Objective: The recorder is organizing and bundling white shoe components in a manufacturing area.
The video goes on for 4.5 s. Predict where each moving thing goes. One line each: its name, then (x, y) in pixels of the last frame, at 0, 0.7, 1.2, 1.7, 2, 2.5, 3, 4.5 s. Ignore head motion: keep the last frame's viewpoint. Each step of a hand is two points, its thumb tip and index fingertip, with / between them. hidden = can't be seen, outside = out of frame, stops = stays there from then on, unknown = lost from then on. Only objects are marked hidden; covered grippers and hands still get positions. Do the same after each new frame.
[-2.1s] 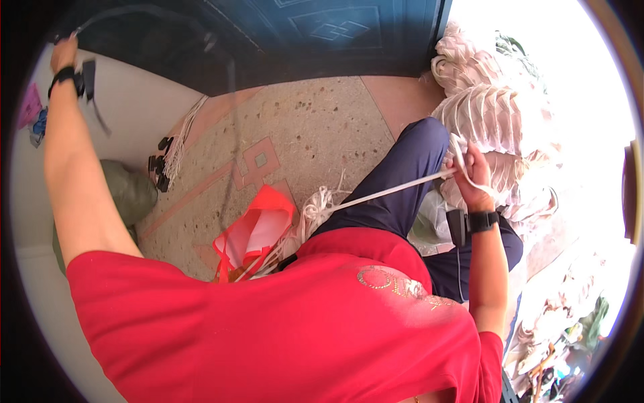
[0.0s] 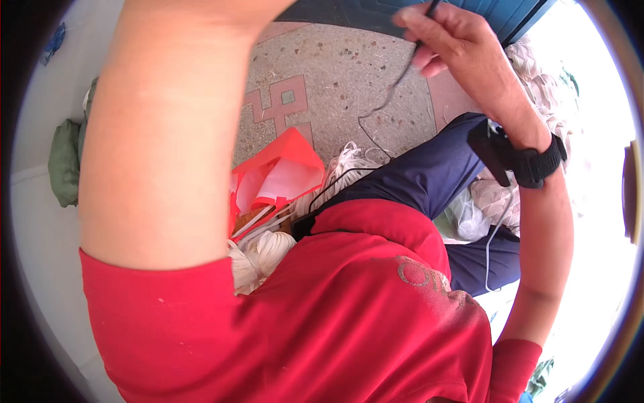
right hand: (412, 16)/(414, 35) (455, 83)/(461, 90) outside/(361, 11) outside (462, 80)/(447, 71) (523, 122)/(514, 114) (522, 135)/(513, 129) unknown

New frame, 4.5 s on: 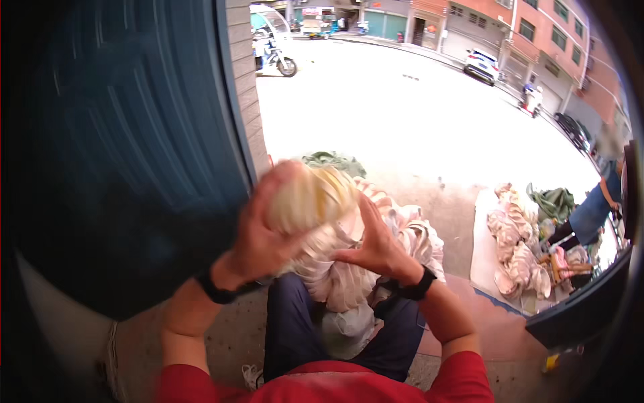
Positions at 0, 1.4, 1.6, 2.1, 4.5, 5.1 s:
bundle of cream shoelaces: (312, 207) (500, 293) (410, 276) (367, 298) (318, 327) (316, 329)
curved stack of pale pink shoe uppers: (337, 270) (337, 270) (337, 270) (337, 270) (338, 246) (435, 236)
left hand: (313, 229)/(293, 173) (346, 302)/(351, 292) (385, 276)/(388, 262) (342, 280)/(355, 275) (236, 316)/(241, 311) (201, 303)/(210, 299)
right hand: (338, 250)/(349, 199) (511, 302)/(524, 288) (420, 292)/(434, 273) (388, 308)/(400, 286) (357, 252)/(359, 250) (467, 218)/(469, 212)

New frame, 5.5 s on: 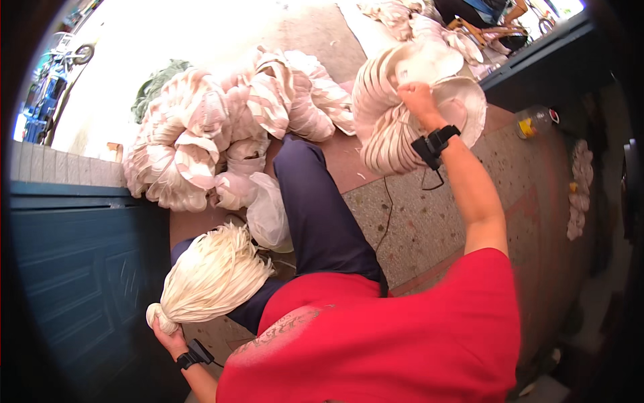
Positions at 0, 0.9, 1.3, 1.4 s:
bundle of cream shoelaces: (209, 278) (209, 273) (211, 268) (210, 264)
curved stack of pale pink shoe uppers: (413, 109) (389, 165) stops
left hand: (153, 316)/(157, 307) (147, 311)/(152, 303) (154, 292)/(160, 286) (151, 285)/(156, 279)
right hand: (400, 90)/(398, 90) (477, 164)/(484, 160) (556, 247)/(553, 248) (560, 263)/(559, 262)

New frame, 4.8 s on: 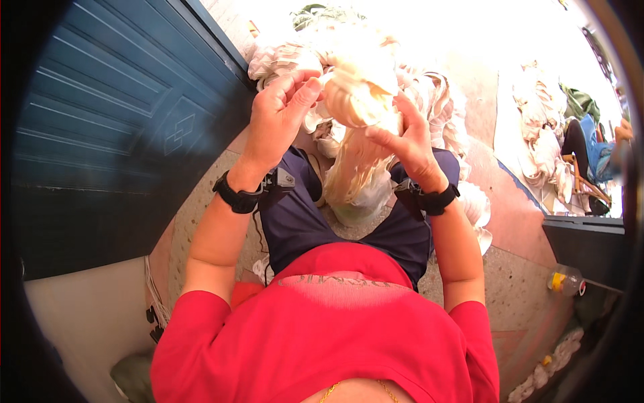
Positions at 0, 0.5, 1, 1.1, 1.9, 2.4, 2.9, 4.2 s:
bundle of cream shoelaces: (360, 121) (342, 116) (342, 119) (337, 118) (320, 134) (306, 158) (304, 152) (318, 156)
left hand: (317, 87)/(319, 75) (325, 109)/(327, 76) (292, 110)/(290, 67) (274, 102)/(278, 77) (301, 151)/(308, 105) (275, 193)/(269, 118) (277, 175)/(270, 117) (280, 141)/(300, 134)
right hand: (370, 131)/(379, 91) (348, 159)/(369, 95) (340, 142)/(347, 100) (347, 125)/(361, 88) (345, 156)/(360, 105) (354, 158)/(351, 139) (354, 179)/(355, 174) (375, 145)/(383, 124)

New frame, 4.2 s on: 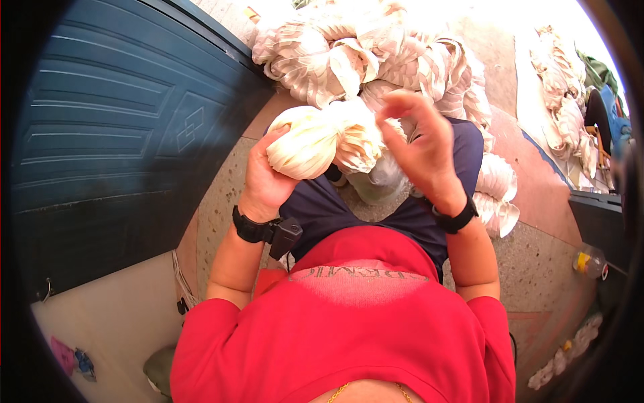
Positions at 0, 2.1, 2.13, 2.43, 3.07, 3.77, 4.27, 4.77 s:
bundle of cream shoelaces: (324, 139) (334, 146) (334, 146) (333, 136) (339, 128) (332, 130) (338, 129) (325, 116)
left hand: (281, 128)/(303, 117) (300, 131)/(320, 118) (300, 130)/(321, 119) (302, 123)/(324, 115) (292, 117)/(312, 106) (296, 121)/(315, 109) (288, 121)/(313, 108) (261, 107)/(284, 93)
right hand: (384, 122)/(390, 98) (373, 135)/(373, 117) (373, 134)/(373, 116) (372, 131)/(383, 112) (359, 159)/(364, 142) (356, 153)/(357, 133) (361, 171)/(356, 174) (351, 216)/(348, 208)

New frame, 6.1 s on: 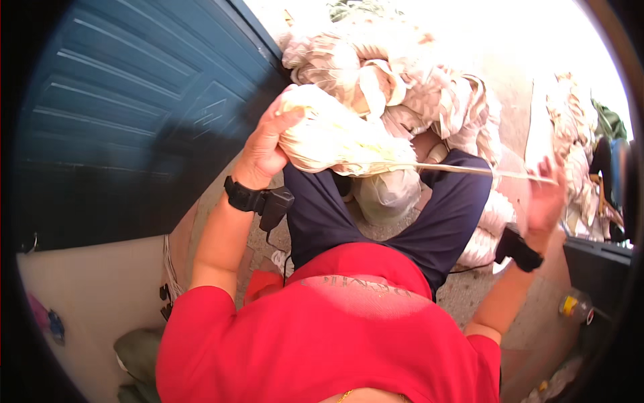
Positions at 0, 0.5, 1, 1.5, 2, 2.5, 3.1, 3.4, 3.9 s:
bundle of cream shoelaces: (337, 136) (352, 148) (362, 157) (354, 160) (360, 152) (358, 147) (388, 165) (393, 170) (398, 179)
left hand: (304, 112)/(309, 89) (343, 137)/(339, 91) (362, 174)/(355, 95) (353, 155)/(363, 114) (344, 142)/(355, 105) (322, 113)/(335, 89) (391, 164)/(368, 86) (377, 123)/(377, 98) (382, 158)/(390, 146)
right hand: (561, 173)/(559, 158) (398, 151)/(398, 135) (379, 160)/(381, 126) (385, 148)/(384, 116) (383, 157)/(384, 152) (354, 196)/(358, 180) (403, 177)/(349, 148) (410, 161)/(355, 160) (412, 174)/(369, 163)

